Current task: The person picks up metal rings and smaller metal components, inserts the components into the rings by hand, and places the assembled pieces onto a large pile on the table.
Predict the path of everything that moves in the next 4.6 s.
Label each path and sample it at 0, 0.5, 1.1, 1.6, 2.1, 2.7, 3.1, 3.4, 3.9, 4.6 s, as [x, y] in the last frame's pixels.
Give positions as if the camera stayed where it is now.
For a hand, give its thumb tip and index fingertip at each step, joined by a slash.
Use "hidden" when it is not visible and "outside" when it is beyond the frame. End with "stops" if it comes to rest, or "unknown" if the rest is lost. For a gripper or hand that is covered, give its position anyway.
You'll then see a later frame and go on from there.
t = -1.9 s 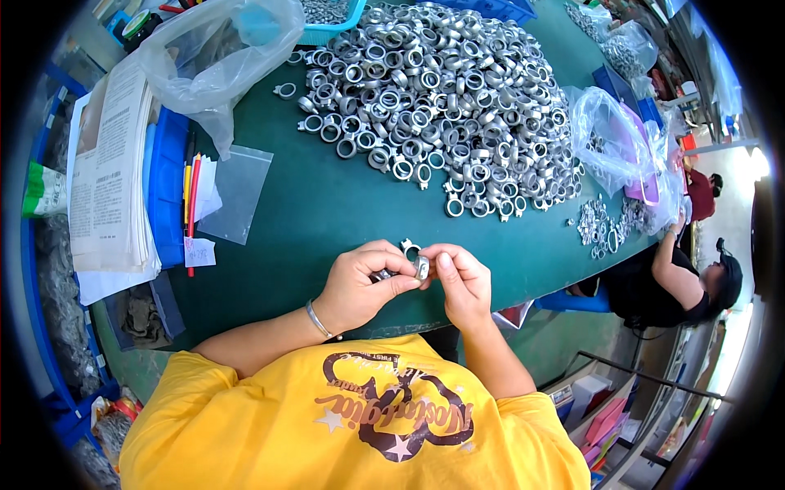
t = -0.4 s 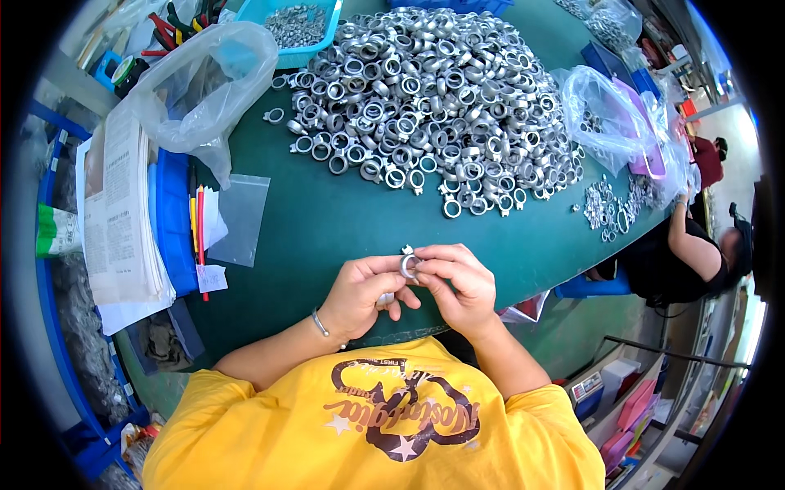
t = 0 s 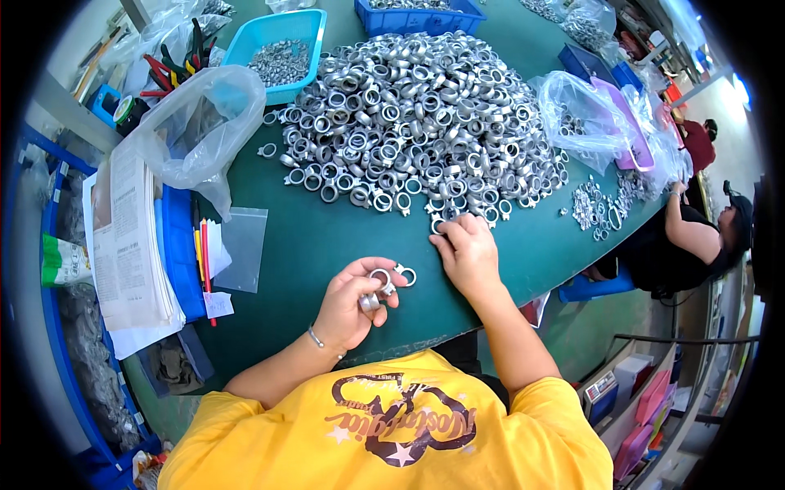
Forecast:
silver metal ring: [380, 281] [373, 287] [379, 298] [375, 294] hidden hidden hidden hidden hidden hidden
silver metal ring: [439, 227] [405, 275] [404, 283] [416, 282] hidden hidden hidden [367, 238] stops
handful of silver metal rings: [369, 301] [367, 292] [371, 302] [365, 302] [330, 269] [329, 280] hidden hidden hidden hidden
left hand: [377, 276]/[388, 265] [393, 284]/[396, 283] [405, 300]/[401, 294] [397, 292]/[399, 283] [331, 240]/[337, 235] [323, 239]/[331, 245] [333, 241]/[344, 243] [456, 343]/[472, 341] [525, 467]/[551, 463] [482, 478]/[500, 445]
right hand: [441, 237]/[444, 231] [416, 284]/[411, 281] [428, 275]/[417, 262] [422, 301]/[430, 273] [343, 240]/[342, 222] [363, 234]/[356, 224] [363, 233]/[357, 225] [365, 220]/[361, 213] [367, 221]/[363, 213] [381, 224]/[375, 216]

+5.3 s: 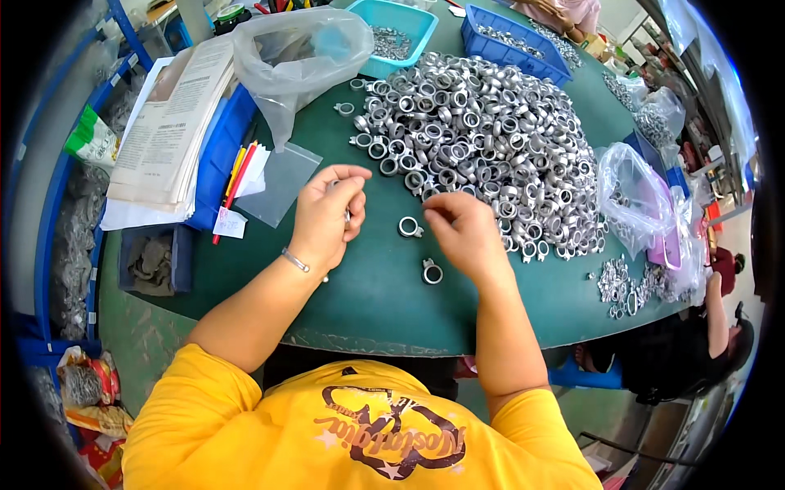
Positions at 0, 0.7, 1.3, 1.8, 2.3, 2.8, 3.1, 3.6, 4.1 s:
silver metal ring: hidden hidden hidden hidden hidden [451, 202] [425, 214] [411, 225] [409, 225]
handful of silver metal rings: [347, 217] [380, 245] [359, 221] [366, 227] [367, 226] [364, 248] [365, 230] stops
left hand: [360, 175]/[368, 175] [395, 221]/[398, 228] [387, 219]/[380, 213] [393, 220]/[395, 223] [396, 225]/[397, 217] [386, 218]/[390, 214] [399, 228]/[396, 224] [400, 237]/[402, 237] [401, 236]/[402, 235]
right hand: [433, 213]/[431, 206] [412, 224]/[411, 217] [435, 217]/[420, 194] [416, 231]/[419, 198] [408, 235]/[413, 208] [440, 197]/[449, 193] [423, 215]/[419, 210] [408, 226]/[401, 223] [416, 225]/[410, 211]

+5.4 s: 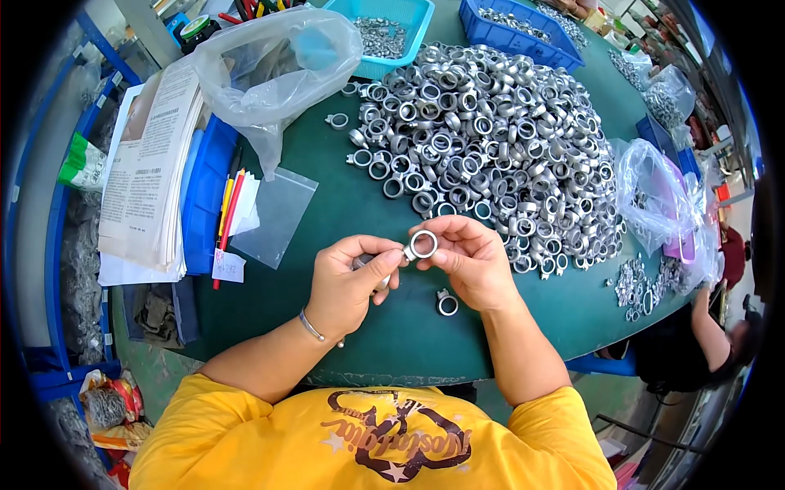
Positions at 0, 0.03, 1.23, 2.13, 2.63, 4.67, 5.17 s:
silver metal ring: [423, 244] [423, 244] [416, 258] [426, 271] stops
silver metal ring: hidden hidden hidden [437, 240] [424, 256] hidden hidden
handful of silver metal rings: [368, 266] [368, 266] [370, 262] [368, 256] [379, 268] [379, 265] [383, 261]
left hand: [395, 255]/[396, 249] [395, 254]/[396, 249] [397, 252]/[402, 244] [403, 255]/[405, 245] [414, 267]/[416, 259] [389, 232]/[392, 234] [392, 230]/[395, 230]
right hand: [434, 251]/[428, 222] [433, 251]/[427, 223] [427, 257]/[426, 245] [449, 240]/[452, 225] [432, 259]/[442, 245] unknown

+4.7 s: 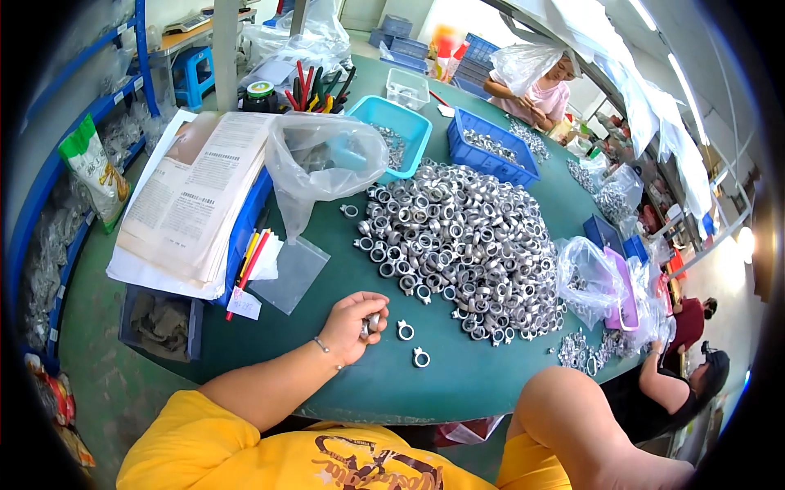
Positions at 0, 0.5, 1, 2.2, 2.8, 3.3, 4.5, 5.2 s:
left hand: [380, 300]/[382, 302] [382, 299]/[383, 300] [383, 298]/[385, 298] [363, 259]/[401, 262] [411, 282]/[426, 298] [399, 285]/[406, 289] [390, 284]/[396, 287] [335, 260]/[332, 249]

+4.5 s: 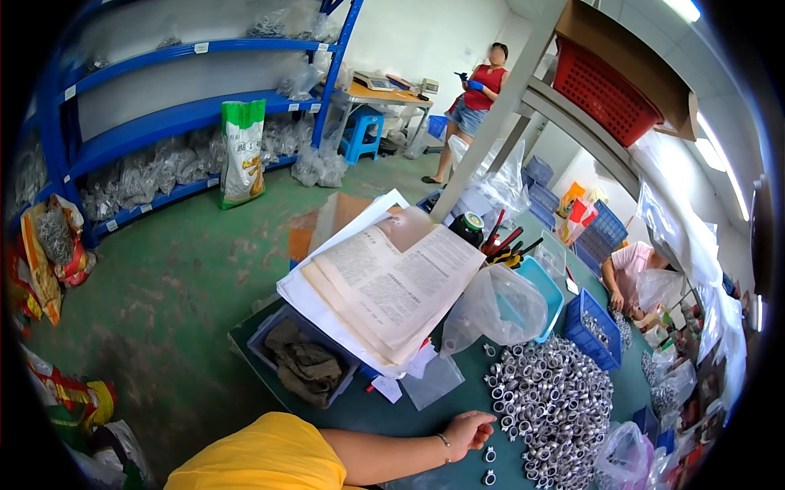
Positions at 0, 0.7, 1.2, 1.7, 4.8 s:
small cluster of silver metal rings: hidden [491, 385] [506, 379] [506, 420] [510, 451]
left hand: [491, 416]/[493, 419] [468, 383]/[467, 373] [470, 384]/[469, 377] [472, 390]/[473, 386] [492, 410]/[490, 408]
right hand: [473, 468]/[469, 468] outside/[495, 484] [475, 367]/[486, 352] [485, 436]/[489, 415] unknown

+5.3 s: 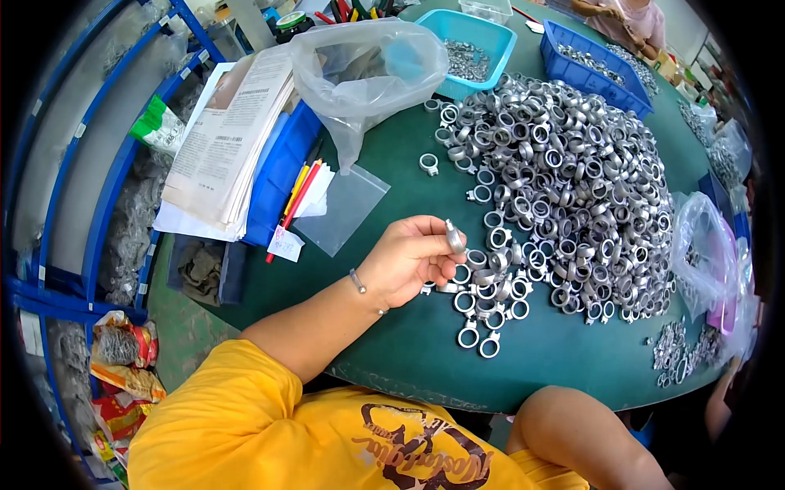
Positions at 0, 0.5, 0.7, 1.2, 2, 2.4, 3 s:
large cluster of silver metal rings: [476, 129] [476, 129] [476, 129] [476, 129] [476, 129] [490, 128] [460, 173]
left hand: [454, 236]/[458, 236] [463, 241]/[464, 241] [464, 246]/[463, 243] [429, 198]/[436, 174] [437, 113]/[417, 96] [455, 107]/[450, 111] [451, 116]/[474, 131]

